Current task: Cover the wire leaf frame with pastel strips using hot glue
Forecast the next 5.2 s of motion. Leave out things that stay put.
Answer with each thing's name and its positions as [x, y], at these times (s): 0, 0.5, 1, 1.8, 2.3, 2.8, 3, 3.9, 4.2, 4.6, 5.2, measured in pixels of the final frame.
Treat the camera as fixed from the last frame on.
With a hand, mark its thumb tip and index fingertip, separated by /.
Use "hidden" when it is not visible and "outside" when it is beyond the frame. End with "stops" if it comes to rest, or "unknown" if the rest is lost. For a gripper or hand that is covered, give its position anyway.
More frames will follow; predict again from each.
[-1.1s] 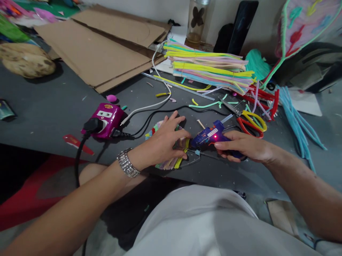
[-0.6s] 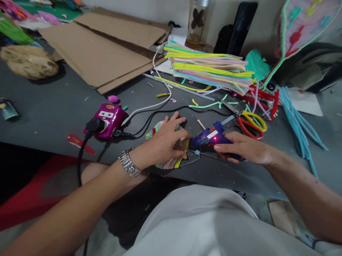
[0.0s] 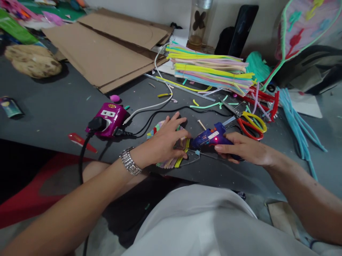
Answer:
blue hot glue gun: [213, 138] [213, 165] [208, 169] [207, 170] [206, 173] [211, 166] [237, 157] [203, 161] [205, 161] [203, 161] [202, 163]
left hand: [185, 156]/[189, 140] [186, 155]/[190, 140] [184, 155]/[190, 141] [185, 155]/[190, 140] [185, 155]/[190, 140] [185, 156]/[190, 140] [186, 156]/[190, 139] [186, 155]/[189, 139] [186, 155]/[190, 139] [184, 145]/[188, 139] [183, 144]/[188, 132]
right hand: [213, 148]/[225, 157] [219, 175]/[220, 175] [218, 173]/[217, 176] [219, 173]/[217, 177] [217, 173]/[217, 179] [214, 175]/[217, 175] [219, 167]/[220, 164] [193, 163]/[192, 153] [196, 164]/[196, 154] [195, 165]/[197, 152] [193, 168]/[199, 152]

